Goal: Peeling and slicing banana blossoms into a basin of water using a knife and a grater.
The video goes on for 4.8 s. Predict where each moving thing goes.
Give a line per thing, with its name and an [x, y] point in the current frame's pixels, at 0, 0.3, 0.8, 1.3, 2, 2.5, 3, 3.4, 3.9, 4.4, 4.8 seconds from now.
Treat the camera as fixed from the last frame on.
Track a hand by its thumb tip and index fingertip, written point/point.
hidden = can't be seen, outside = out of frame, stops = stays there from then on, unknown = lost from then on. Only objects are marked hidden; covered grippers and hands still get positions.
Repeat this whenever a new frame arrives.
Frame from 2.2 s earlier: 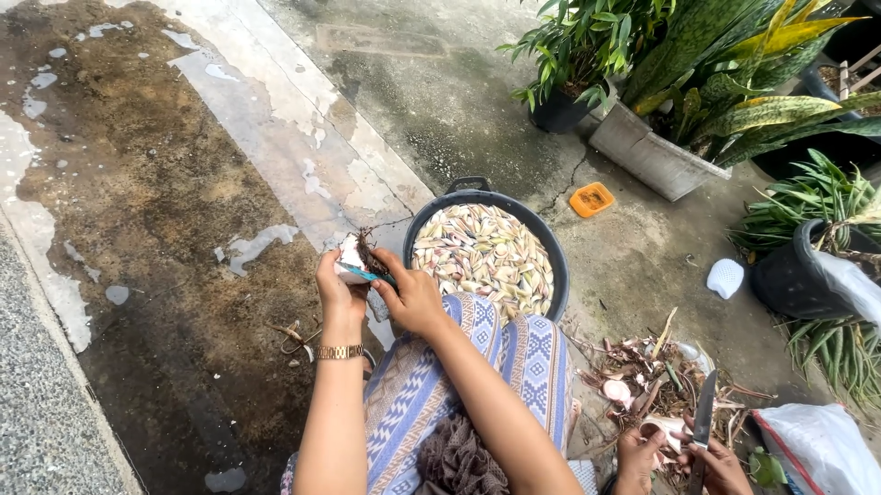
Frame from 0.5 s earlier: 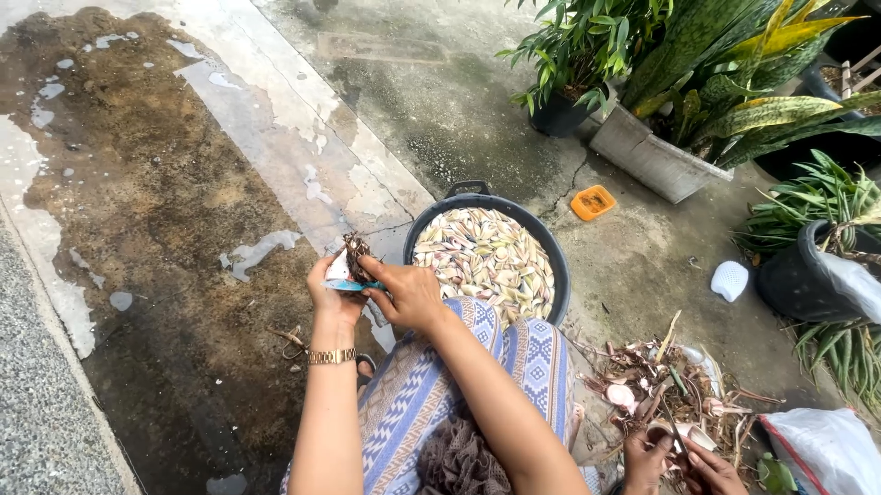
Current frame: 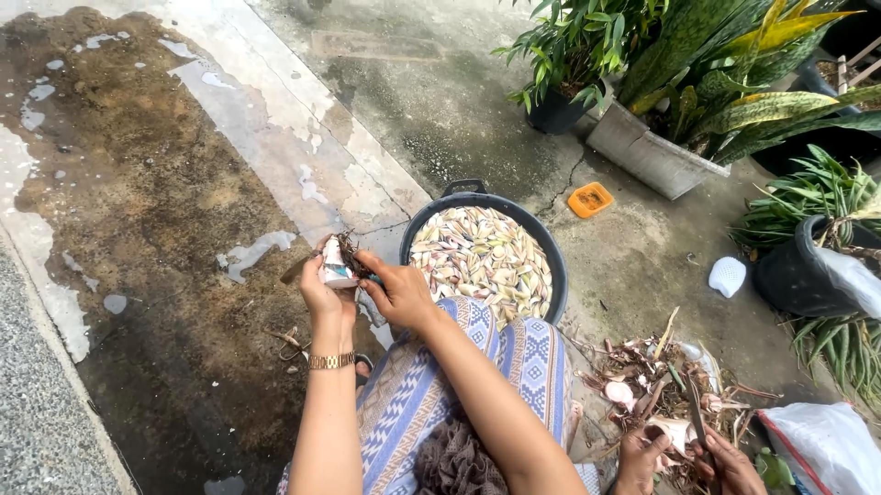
teal-handled knife: [358, 275] [361, 267] [396, 273] [394, 275] [363, 270] [371, 265] [385, 265] [395, 257] [583, 238] [442, 271] [367, 289]
white plant piece with dark roots: [339, 261] [339, 261] [359, 264] [352, 258] [340, 262] [344, 260] [346, 259] [354, 257] [335, 260] [356, 260] [348, 262]
left hand: [316, 254]/[329, 230] [315, 254]/[327, 230] [337, 249]/[362, 231] [332, 248]/[346, 230] [323, 256]/[328, 239] [328, 256]/[330, 236] [329, 256]/[334, 232] [331, 250]/[342, 232] [310, 256]/[327, 242] [341, 253]/[345, 238] [327, 255]/[333, 240]
right hand: [363, 281]/[358, 249] [364, 274]/[359, 249] [401, 260]/[384, 250] [618, 404]/[608, 392] [682, 436]/[670, 417] [687, 437]/[679, 415] [671, 446]/[662, 421] [669, 445]/[661, 421] [583, 222]/[579, 224] [653, 380]/[650, 375] [681, 456]/[671, 431]

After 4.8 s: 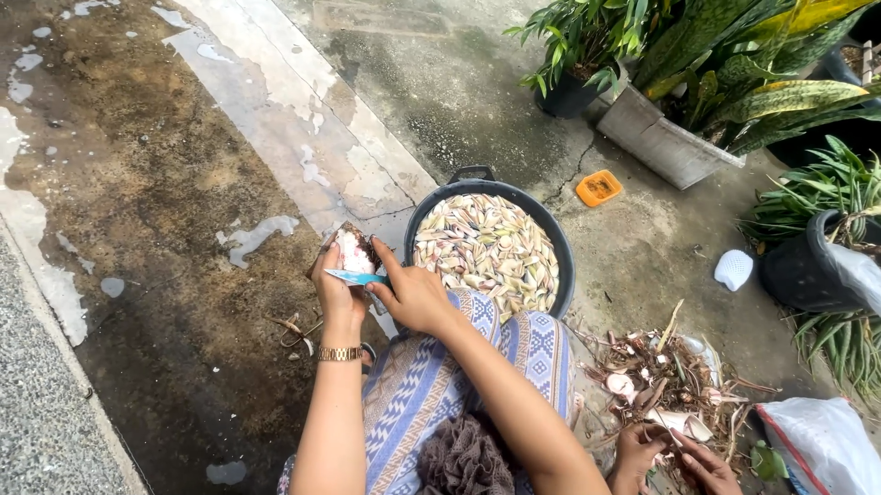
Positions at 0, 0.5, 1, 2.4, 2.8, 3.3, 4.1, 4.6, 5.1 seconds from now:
teal-handled knife: [369, 279] [376, 251] [365, 273] [374, 257] [375, 246] [380, 255] [389, 254] [479, 230] [624, 263]
white plant piece with dark roots: [355, 254] [366, 260] [356, 255] [365, 267] [366, 266] [368, 276] [369, 274] [345, 258] [371, 253]
left hand: [333, 246]/[340, 231] [346, 245]/[356, 237] [340, 245]/[349, 230] [350, 249]/[362, 237] [354, 250]/[360, 235] [357, 255]/[367, 244] [361, 256]/[370, 242] [337, 248]/[347, 239] [350, 239]/[365, 237]
right hand: [679, 454]/[669, 428] [670, 447]/[663, 425] [679, 449]/[667, 431] [379, 262]/[374, 227] [382, 254]/[374, 233] [389, 263]/[378, 232] [393, 250]/[382, 236] [491, 219]/[472, 223] [642, 255]/[611, 245]

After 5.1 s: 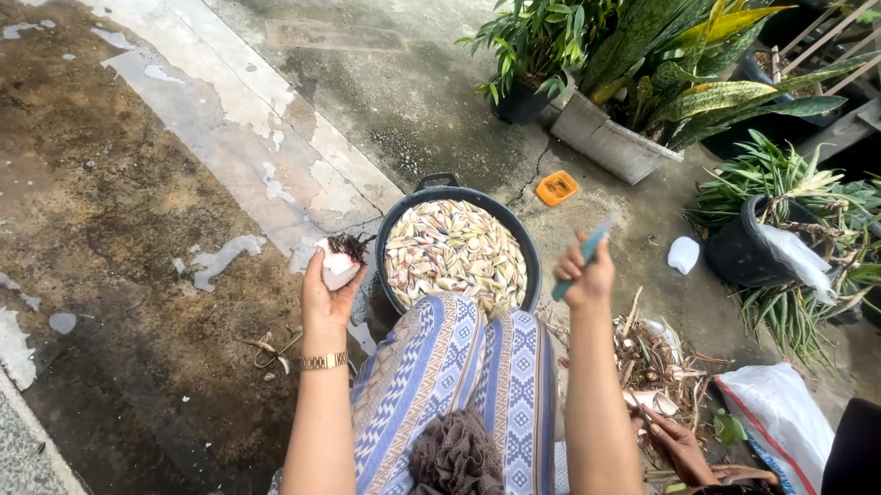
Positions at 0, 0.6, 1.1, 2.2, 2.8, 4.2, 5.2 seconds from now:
teal-handled knife: [586, 252] [336, 288] [336, 280] [330, 264] [356, 264] [358, 275] [350, 260]
white plant piece with dark roots: [340, 263] [315, 269] [324, 273] [315, 271] [336, 276] [334, 269] [322, 267]
left hand: [317, 251]/[332, 247] [270, 271]/[294, 242] [304, 271]/[309, 243] [325, 263]/[295, 242] [317, 260]/[324, 245] [313, 256]/[327, 251] [300, 259]/[306, 246]
right hand: [602, 243]/[573, 235] [341, 295]/[334, 254] [344, 288]/[341, 264] [336, 269]/[329, 251] [363, 265]/[349, 265] [649, 422]/[641, 398] [647, 419]/[640, 400]

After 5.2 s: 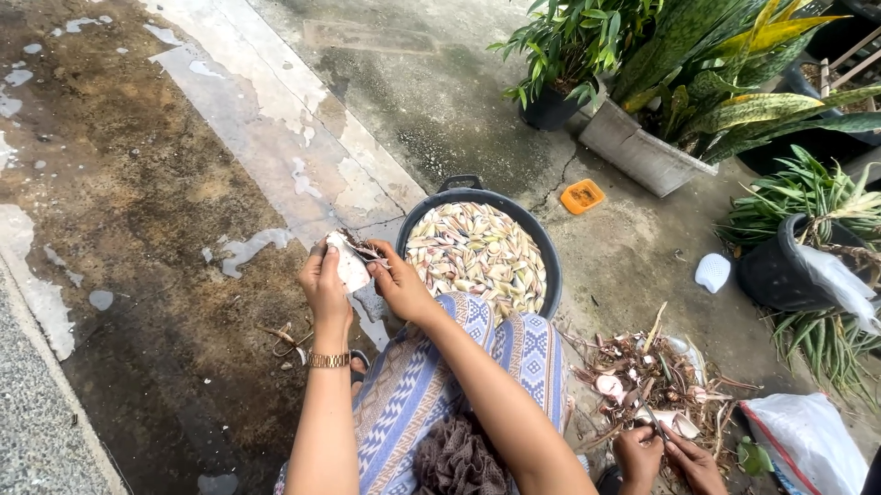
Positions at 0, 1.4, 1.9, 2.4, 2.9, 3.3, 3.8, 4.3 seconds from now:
teal-handled knife: [372, 258] [381, 273] [374, 269] [372, 259] [379, 257] [412, 264] [656, 323] [486, 248]
white plant piece with dark roots: [350, 261] [367, 276] [362, 278] [369, 275] [373, 271] [368, 276] [366, 269] [362, 266]
left hand: [330, 252]/[336, 240] [357, 258]/[372, 250] [352, 258]/[369, 256] [357, 255]/[371, 251] [356, 256]/[370, 248] [350, 256]/[371, 254] [343, 255]/[365, 241] [339, 257]/[356, 249]
right hand: [664, 443]/[658, 423] [667, 447]/[660, 422] [670, 446]/[664, 425] [689, 436]/[668, 425] [669, 444]/[664, 416] [667, 444]/[660, 418] [700, 306]/[673, 305] [493, 224]/[477, 219]

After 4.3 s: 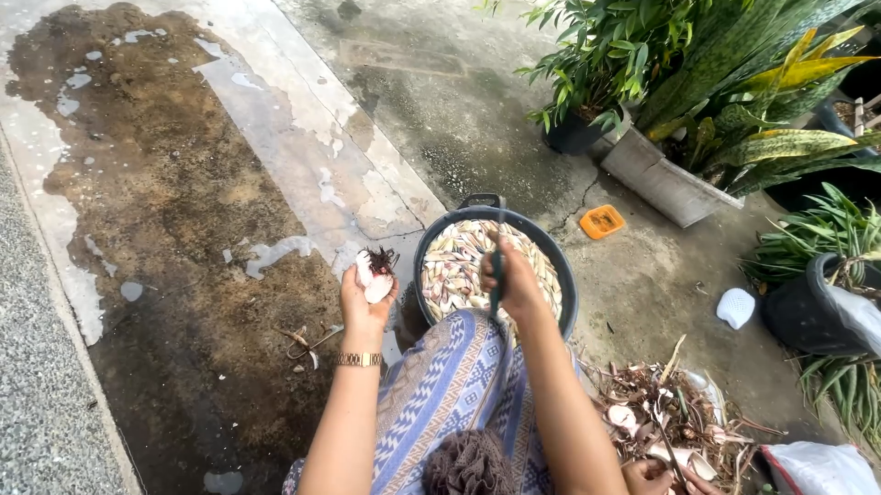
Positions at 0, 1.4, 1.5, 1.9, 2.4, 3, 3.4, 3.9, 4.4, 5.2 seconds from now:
teal-handled knife: [497, 264] [372, 291] [373, 293] [381, 286] [382, 272] [385, 280] [391, 274] [396, 272] [398, 274] [388, 272]
left hand: [353, 265]/[370, 258] [339, 257]/[348, 257] [341, 256]/[352, 256] [344, 258]/[354, 263] [352, 260]/[366, 256] [362, 261]/[375, 256] [367, 263]/[378, 255] [368, 260]/[379, 254] [394, 293]/[389, 260] [374, 297]/[383, 280]
right hand: [504, 240]/[490, 235] [376, 298]/[374, 264] [377, 299]/[374, 265] [381, 295]/[378, 264] [388, 288]/[386, 258] [400, 293]/[395, 256] [407, 288]/[394, 258] [403, 278]/[396, 256] [418, 293]/[404, 247] [410, 296]/[395, 252]

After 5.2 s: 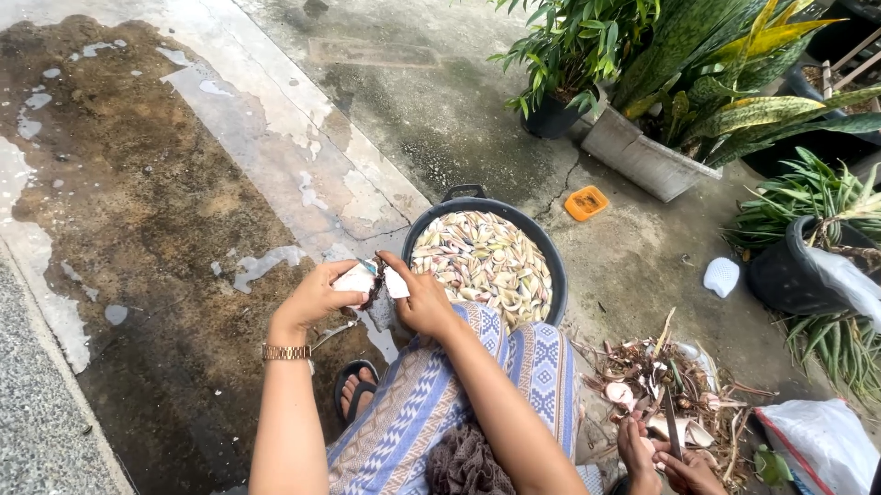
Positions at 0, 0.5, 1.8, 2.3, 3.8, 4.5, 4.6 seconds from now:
teal-handled knife: [376, 272] [384, 269] [592, 268] [366, 287] [368, 294] [375, 290] [375, 286]
white plant piece with dark roots: [357, 279] [363, 274] [396, 260] [350, 274] [358, 278] stops
left hand: [364, 298]/[372, 281] [370, 295]/[368, 261] [380, 246]/[400, 243] [331, 267]/[346, 261] [343, 262]/[355, 263] [345, 266]/[361, 266] [347, 262]/[363, 262]
right hand: [400, 294]/[382, 252] [393, 277]/[385, 250] [613, 255]/[586, 246] [368, 294]/[368, 256] [368, 298]/[376, 260] [472, 335]/[470, 308] [626, 422]/[618, 401]

